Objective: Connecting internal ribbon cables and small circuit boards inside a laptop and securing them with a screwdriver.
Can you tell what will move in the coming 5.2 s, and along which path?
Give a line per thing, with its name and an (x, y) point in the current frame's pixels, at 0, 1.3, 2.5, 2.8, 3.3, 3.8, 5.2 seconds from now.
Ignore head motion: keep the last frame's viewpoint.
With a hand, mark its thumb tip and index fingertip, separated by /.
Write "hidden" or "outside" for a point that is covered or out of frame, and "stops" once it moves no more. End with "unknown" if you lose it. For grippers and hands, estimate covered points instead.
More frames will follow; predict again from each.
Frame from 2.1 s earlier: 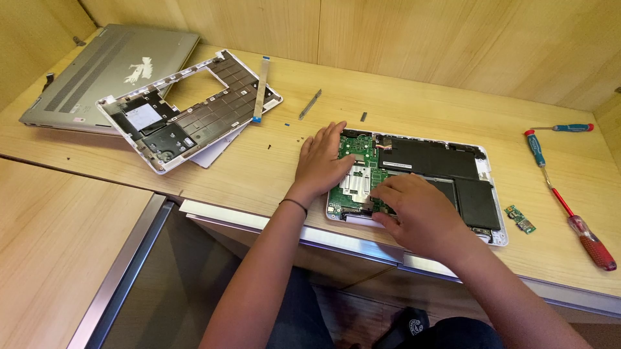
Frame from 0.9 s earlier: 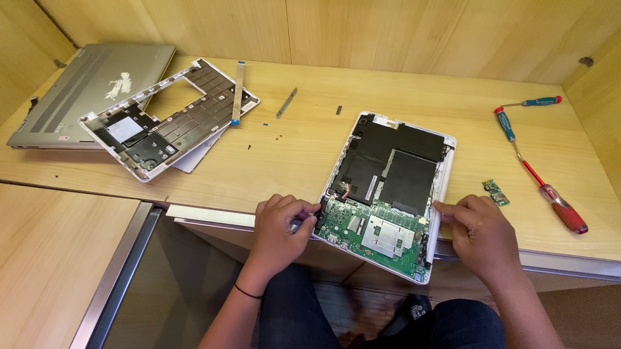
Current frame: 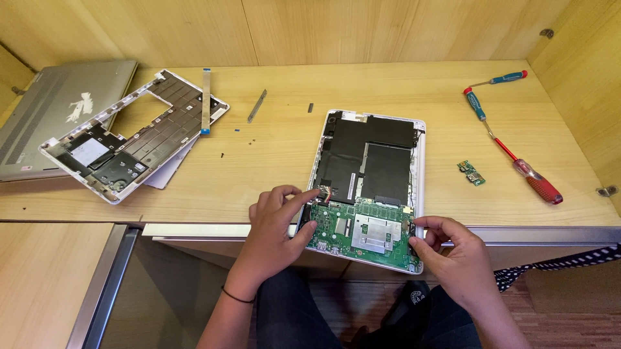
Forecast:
left hand: (314, 225)/(319, 196) (321, 208)/(332, 193) stops
right hand: (414, 241)/(413, 225) (417, 228)/(415, 227) (421, 226)/(420, 224) (446, 241)/(418, 233) (443, 242)/(416, 231) (445, 245)/(418, 233) (417, 224)/(415, 226)

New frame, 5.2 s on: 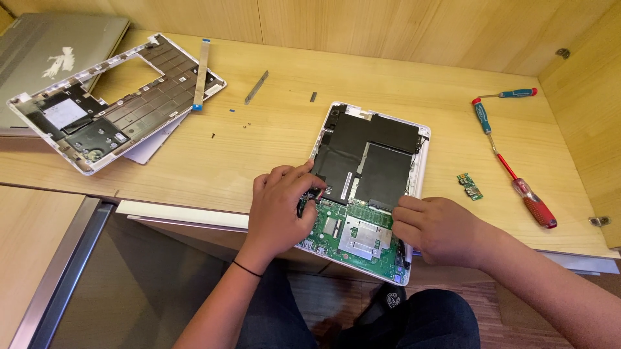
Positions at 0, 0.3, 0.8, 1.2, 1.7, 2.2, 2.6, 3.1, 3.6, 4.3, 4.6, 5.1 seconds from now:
open white laptop chassis with motherboard and battery: (363, 189) (364, 190) (364, 190) (363, 190) (362, 192) (360, 186) (353, 182) (332, 167) (318, 159) (311, 146) (315, 150) (331, 172)
small green circuit board: (470, 186) (470, 186) (470, 186) (470, 186) (470, 186) (470, 186) (470, 186) (470, 186) (470, 186) (472, 184) (466, 189) (418, 162)
left hand: (311, 205)/(324, 189) (312, 204)/(322, 193) (311, 198)/(321, 193) (305, 187)/(320, 187) (300, 180)/(318, 178) (283, 185)/(292, 163) (275, 194)/(281, 179) (287, 233)/(295, 220) (246, 207)/(256, 200) (232, 149)/(232, 132) (254, 144)/(248, 131) (264, 148)/(264, 133)
right hand: (408, 233)/(405, 234) (402, 232)/(402, 231) (406, 227)/(400, 226) (429, 240)/(403, 232) (419, 247)/(401, 238) (386, 248)/(381, 241) (350, 247)/(351, 234) (303, 242)/(297, 221) (468, 191)/(489, 182) (474, 190)/(480, 185) (470, 192)/(467, 181) (420, 161)/(411, 154)

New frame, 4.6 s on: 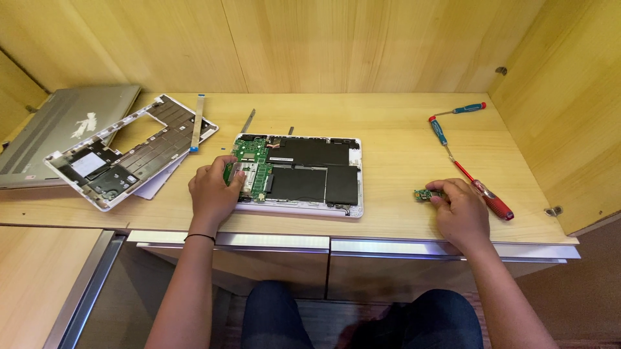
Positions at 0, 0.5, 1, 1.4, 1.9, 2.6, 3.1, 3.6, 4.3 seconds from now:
open white laptop chassis with motherboard and battery: (294, 174) (310, 192) stops
small green circuit board: (427, 195) (379, 174) (377, 186) (378, 184) (378, 183) (389, 180) (387, 184) (392, 179) (388, 179)
left hand: (241, 174)/(235, 164) (249, 176)/(249, 164) stops
right hand: (433, 197)/(429, 188) (381, 174)/(373, 169) (383, 183)/(373, 179) (382, 181)/(379, 177) (385, 182)/(383, 176) (396, 179)/(395, 172) (394, 184)/(393, 178) (398, 179)/(397, 172) (395, 180)/(394, 173)

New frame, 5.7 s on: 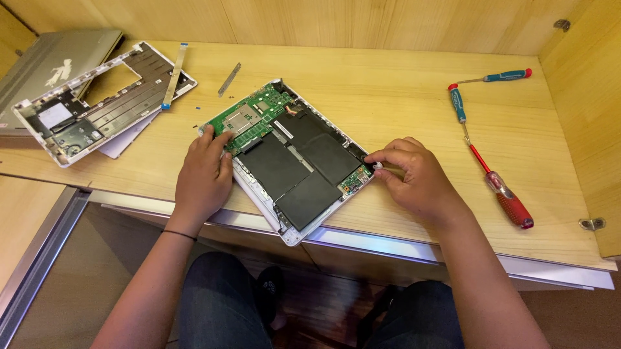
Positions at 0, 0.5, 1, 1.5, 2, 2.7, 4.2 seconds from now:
open white laptop chassis with motherboard and battery: (288, 160) (289, 160) (293, 160) (295, 163) (293, 161) (288, 167) (323, 176)
small green circuit board: (356, 180) (352, 197) (360, 225) hidden hidden hidden (303, 298)
left hand: (226, 157)/(231, 135) (231, 145)/(236, 125) (227, 144)/(234, 126) (228, 150)/(232, 131) (229, 154)/(235, 128) (229, 162)/(230, 128) (228, 171)/(240, 159)
right hand: (376, 173)/(367, 163) (360, 204)/(353, 194) (352, 211)/(349, 198) (355, 328)/(353, 320) (383, 285)/(377, 279) (313, 244)/(317, 236) (391, 254)/(402, 235)

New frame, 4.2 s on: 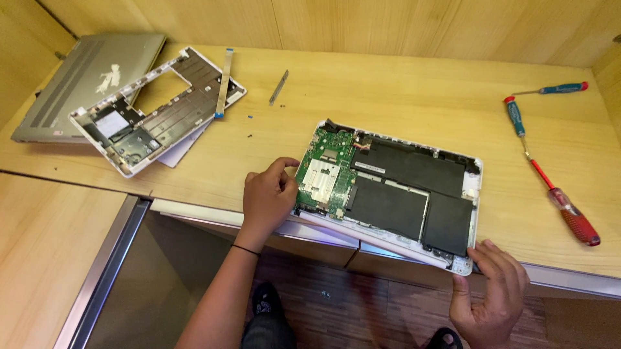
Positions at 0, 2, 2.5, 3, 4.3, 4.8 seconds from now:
open white laptop chassis with motherboard and battery: (387, 192) hidden hidden hidden (405, 189) (405, 189)
small green circuit board: (326, 295) (326, 295) (322, 302) (310, 314) hidden (434, 259)
right hand: (461, 272)/(472, 253) (322, 324)/(322, 307) (324, 326)/(325, 307) (306, 319)/(305, 308) unknown

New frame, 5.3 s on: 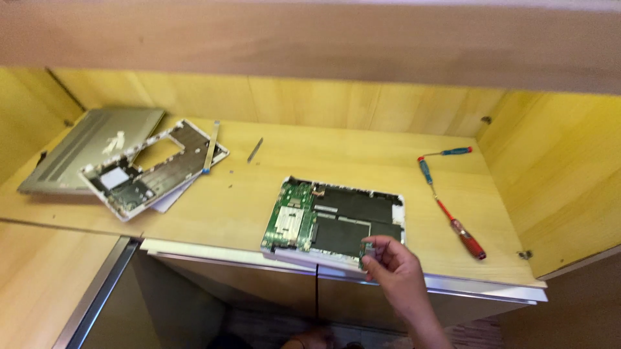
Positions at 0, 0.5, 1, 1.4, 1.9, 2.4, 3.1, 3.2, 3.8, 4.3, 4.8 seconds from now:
small green circuit board: (368, 252) (355, 238) (377, 203) (323, 221) (326, 221) (329, 218) (352, 189) (348, 190) (353, 176) (337, 186) (336, 189)
left hand: outside/(345, 337) (324, 341)/(328, 326) outside/(340, 344) outside/(337, 344) outside/(337, 342) (310, 278)/(326, 273) (307, 174)/(307, 169) (307, 172)/(306, 167) (295, 164)/(297, 156) (321, 193)/(324, 176) (326, 192)/(326, 180)
right hand: (363, 261)/(364, 244) (355, 249)/(352, 226) (379, 208)/(377, 191) (327, 221)/(324, 215) (330, 227)/(332, 219) (336, 225)/(335, 212) (357, 194)/(360, 187) (354, 196)/(357, 189) (358, 182)/(360, 174) (344, 191)/(343, 182) (347, 184)/(343, 184)

